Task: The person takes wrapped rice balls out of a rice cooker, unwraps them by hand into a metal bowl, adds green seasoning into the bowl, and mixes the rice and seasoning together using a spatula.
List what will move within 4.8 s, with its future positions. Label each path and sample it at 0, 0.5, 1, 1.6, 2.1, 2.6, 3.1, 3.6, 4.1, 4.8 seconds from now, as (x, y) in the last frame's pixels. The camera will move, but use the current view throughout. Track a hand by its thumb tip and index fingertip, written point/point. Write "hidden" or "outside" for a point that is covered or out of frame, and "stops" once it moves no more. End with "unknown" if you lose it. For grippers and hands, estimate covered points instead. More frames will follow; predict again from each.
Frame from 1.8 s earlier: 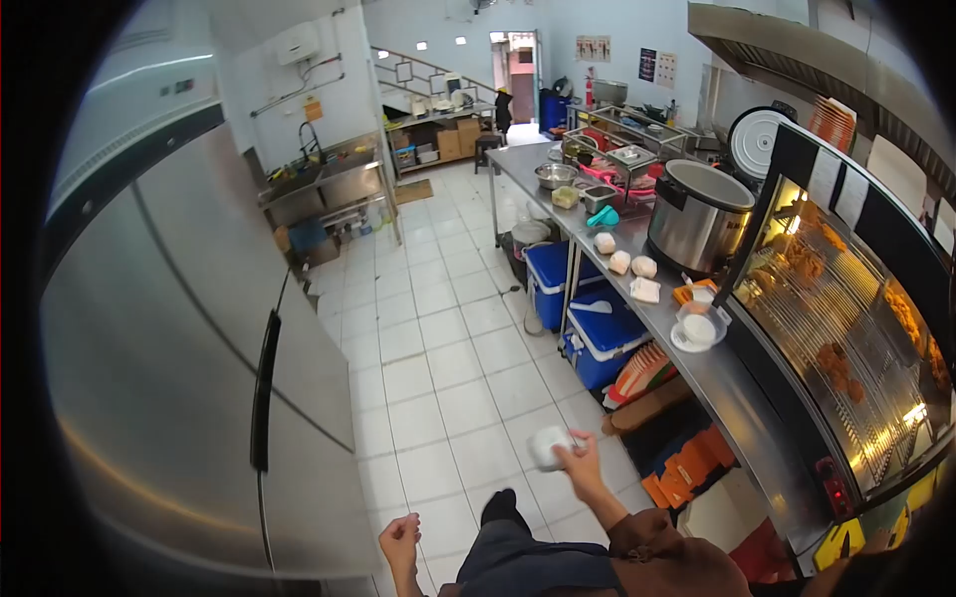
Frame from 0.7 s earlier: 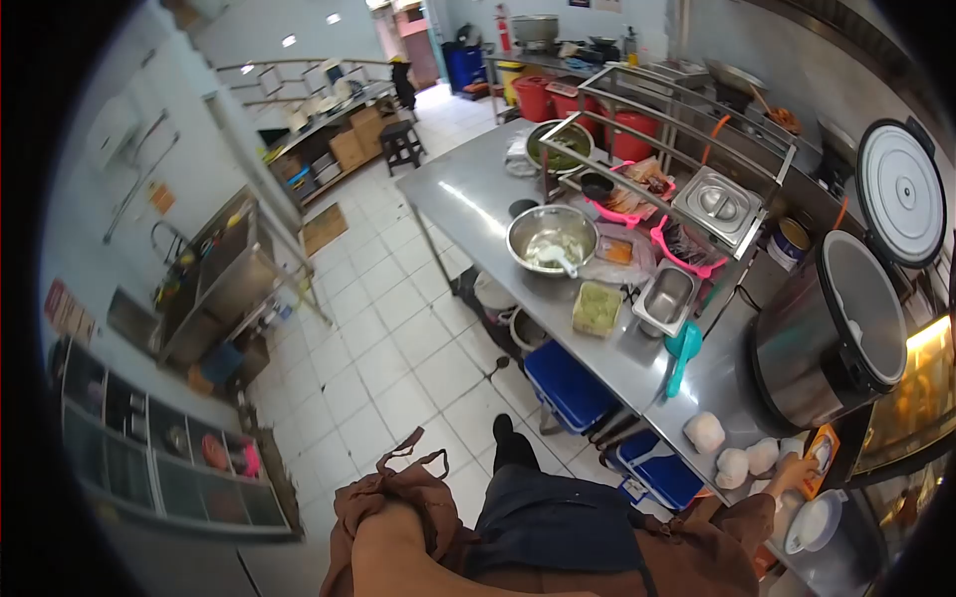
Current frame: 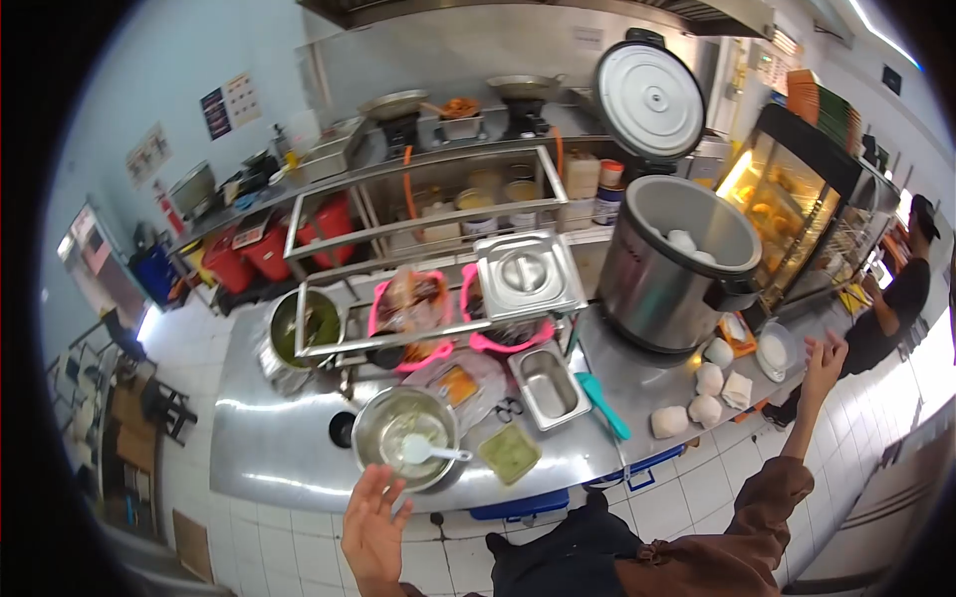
white rice ball: hidden (694, 224) (687, 245) (704, 215) (638, 332) (648, 302) (649, 322) (649, 321) (654, 320) (660, 319)
white rice ball: hidden (671, 254) (671, 254) (670, 253) (670, 252) (678, 217) (638, 332) stops
white rice ball: hidden (667, 212) (667, 212) (667, 212) (667, 212) (667, 212) (661, 219) (665, 225) (694, 294) (660, 344)
left hand: (363, 509)/(376, 469) (528, 409)/(527, 383) (628, 337)/(618, 327) (666, 279)/(635, 279) (635, 320)/(629, 323) (650, 292)/(631, 298) (634, 331)/(626, 330) (636, 329)/(628, 333) (656, 300)/(646, 300) (630, 343)/(636, 333)
right hand: (816, 340)/(824, 330) (706, 225)/(694, 207) (685, 242)/(667, 240) (713, 191)/(696, 182) (663, 255)/(665, 244) (680, 226)/(666, 211) (673, 234)/(656, 217) (676, 237)/(648, 218) (710, 290)/(680, 262) (712, 267)/(688, 259)

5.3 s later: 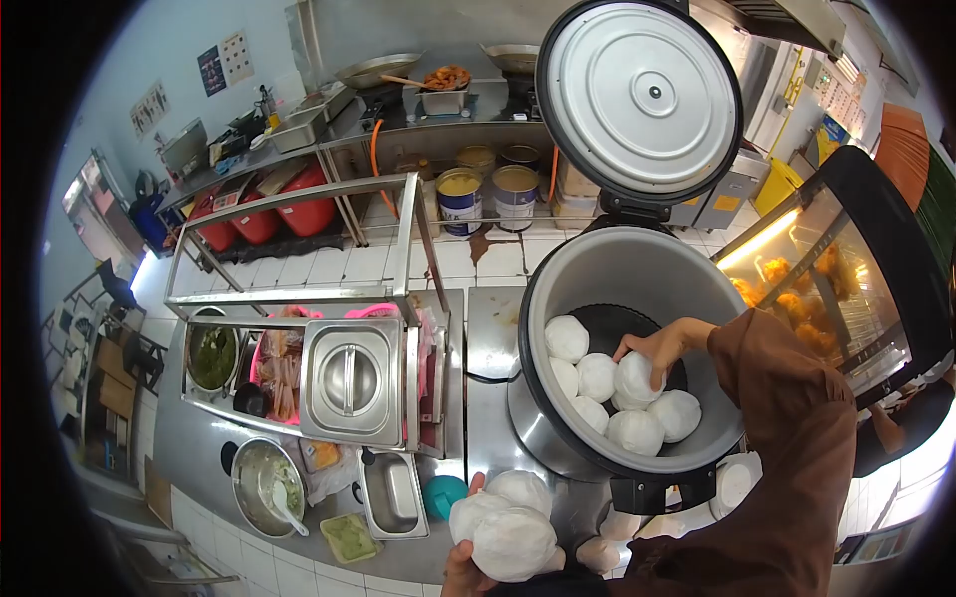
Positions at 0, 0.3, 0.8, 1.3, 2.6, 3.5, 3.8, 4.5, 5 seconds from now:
white rice ball: (520, 494) (509, 500) (412, 565) hidden (211, 419) stops
white rice ball: (475, 516) (468, 526) hidden hidden (195, 426) stops
white rice ball: (512, 543) (512, 552) outside (197, 484) (212, 445) stops
white rice ball: (636, 379) (638, 380) (694, 544) (291, 553) (196, 494) (234, 493) (233, 481) (253, 489) (257, 479)
left hand: (463, 539)/(481, 486) (463, 558)/(469, 485) outside/(357, 554) (177, 488)/(185, 478) (184, 495)/(191, 473) (209, 488)/(219, 470) (214, 493)/(204, 461) (224, 477)/(219, 462) (217, 462)/(214, 458)
right hand: (652, 392)/(618, 361) (628, 398)/(617, 349) outside/(712, 477) (282, 536)/(281, 529) (192, 512)/(186, 498) (210, 485)/(220, 462) (213, 488)/(230, 470) (228, 486)/(215, 470) (233, 476)/(229, 456)

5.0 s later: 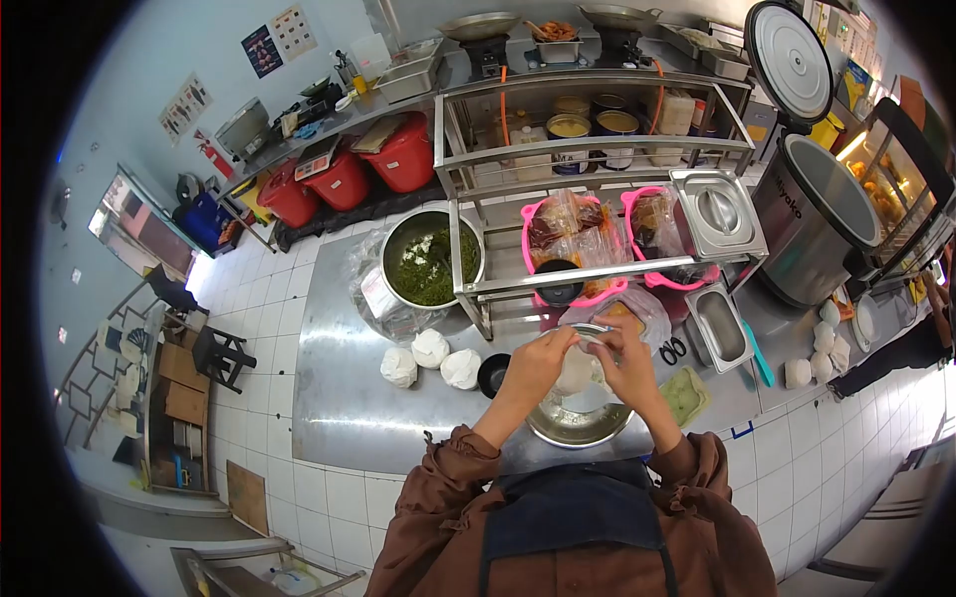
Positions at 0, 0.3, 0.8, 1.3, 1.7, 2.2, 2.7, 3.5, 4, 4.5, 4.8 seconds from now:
white rice ball: (462, 369) (462, 369) (462, 369) (446, 367) (474, 379) (566, 367) (607, 382) (608, 350) (601, 354) stops
white rice ball: (574, 372) (561, 392) (542, 403) stops
thin white plastic wrapper: (580, 363) (588, 350) (403, 395) (406, 430) stops
left hand: (572, 341)/(568, 336) (566, 330)/(565, 323) (334, 393)/(343, 401) (364, 419)/(352, 412) (461, 374)/(455, 342) (536, 356)/(545, 338) (594, 379)/(596, 351) (591, 359)/(581, 323) (574, 357)/(570, 333) stops
right hand: (594, 352)/(600, 320) (612, 321)/(617, 292) (504, 385)/(512, 351) (446, 386)/(441, 338) (478, 392)/(473, 348) (586, 348)/(612, 310) (603, 311)/(622, 272) (605, 375)/(623, 327) (611, 372)/(638, 327) (614, 350)/(636, 315) (599, 348)/(608, 333)

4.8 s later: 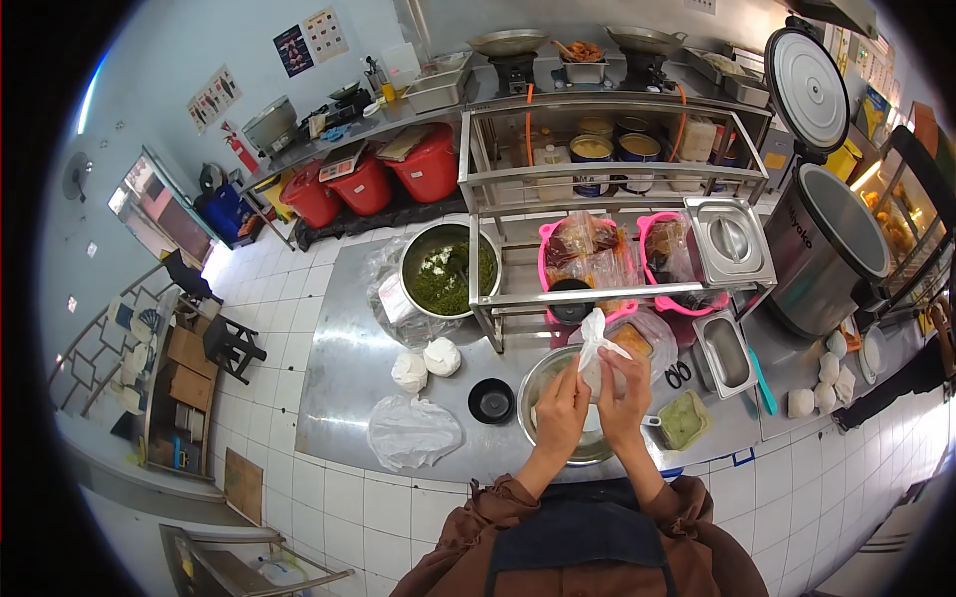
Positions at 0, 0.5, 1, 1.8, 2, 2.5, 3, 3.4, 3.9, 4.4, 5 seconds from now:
white rice ball: (441, 357) (441, 357) (441, 357) (441, 357) (441, 357) (441, 357) (439, 357) (437, 357) (431, 374) (473, 388) (503, 376)
white rice ball: (600, 373) (604, 382) (614, 374) (612, 394) (605, 388) (581, 391) stops
thin white plastic wrapper: hidden (593, 364) (591, 351) (603, 362) (595, 365) (599, 352) (429, 379) (397, 416) (374, 403) stops
left hand: (580, 380)/(576, 355) (554, 358)/(601, 351) (576, 355)/(583, 336) (573, 356)/(592, 363) (569, 360)/(590, 356) (563, 350)/(578, 336) (389, 379)/(402, 373) (369, 425)/(369, 427) (435, 386)/(413, 352) (411, 358)/(447, 349) (450, 364)/(477, 343)
right hand: (605, 366)/(614, 351) (616, 350)/(635, 329) (632, 342)/(647, 319) (638, 355)/(638, 322) (615, 354)/(615, 318) (597, 326)/(597, 291) (529, 336)/(532, 314) (438, 373)/(429, 342) (432, 395)/(416, 355) (502, 418)/(503, 364) (504, 411)/(505, 368)

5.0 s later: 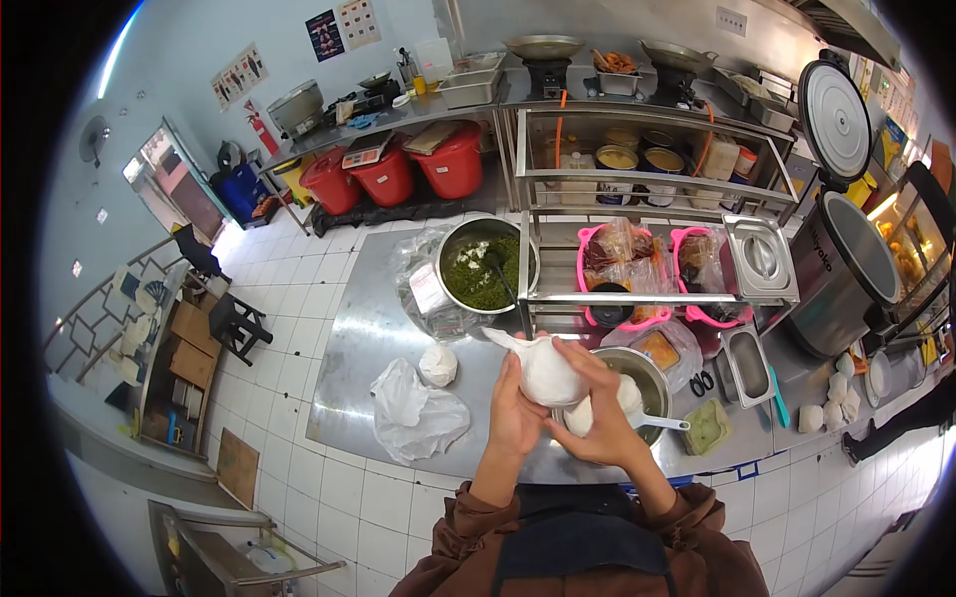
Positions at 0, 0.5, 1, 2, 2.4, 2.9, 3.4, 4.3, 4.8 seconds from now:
white rice ball: (551, 372) (560, 379) (567, 380) (616, 399) (585, 384) (585, 384) (585, 384) hidden hidden
white rice ball: (438, 364) (438, 364) (438, 364) (438, 364) (438, 364) (436, 362) (434, 360) (555, 372) (609, 371)
thin white plastic wrapper: hidden hidden hidden (629, 395) (636, 376) (450, 366) (395, 392) (403, 396) (403, 396)
left hand: (508, 356)/(531, 337) (514, 364)/(529, 345) (526, 375)/(533, 352) (604, 382)/(594, 387) (586, 401)/(550, 381) (451, 404)/(445, 393) (409, 411)/(360, 412) (536, 368)/(534, 336) (554, 371)/(571, 351)
right hand: (561, 404)/(573, 360) (574, 403)/(607, 360) (600, 385)/(612, 365) (628, 355)/(631, 342) (645, 331)/(646, 316) (471, 436)/(455, 426) (431, 378)/(435, 342) (564, 389)/(586, 347) (646, 372)/(658, 358)

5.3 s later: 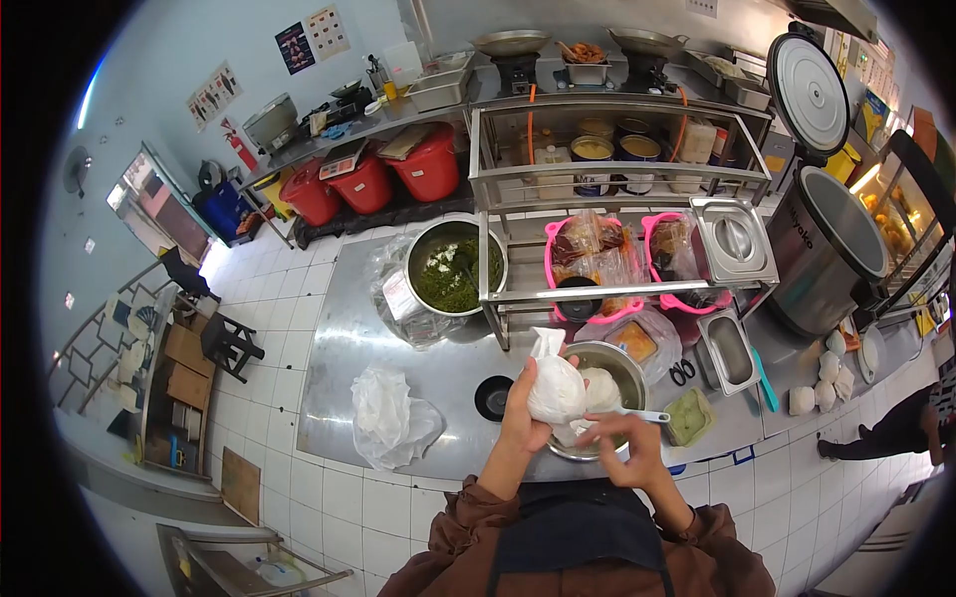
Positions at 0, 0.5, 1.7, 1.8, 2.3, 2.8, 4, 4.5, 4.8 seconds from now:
white rice ball: (557, 391) (557, 397) (583, 400) (585, 395) (588, 401) hidden hidden hidden hidden
thin white plastic wrapper: hidden hidden (581, 398) (586, 395) (602, 395) (567, 382) (495, 326) hidden hidden
left hand: (526, 358)/(562, 348) (528, 391)/(534, 359) (540, 394)/(571, 372) (539, 394)/(565, 373) (550, 404)/(554, 389) (568, 410)/(544, 364) (559, 357)/(553, 350) unknown
right hand: (591, 446)/(587, 433) (577, 400)/(601, 371) (588, 415)/(588, 388) (594, 410)/(595, 383) (601, 379)/(598, 337) (569, 377)/(546, 334) (893, 240)/(896, 234) unknown

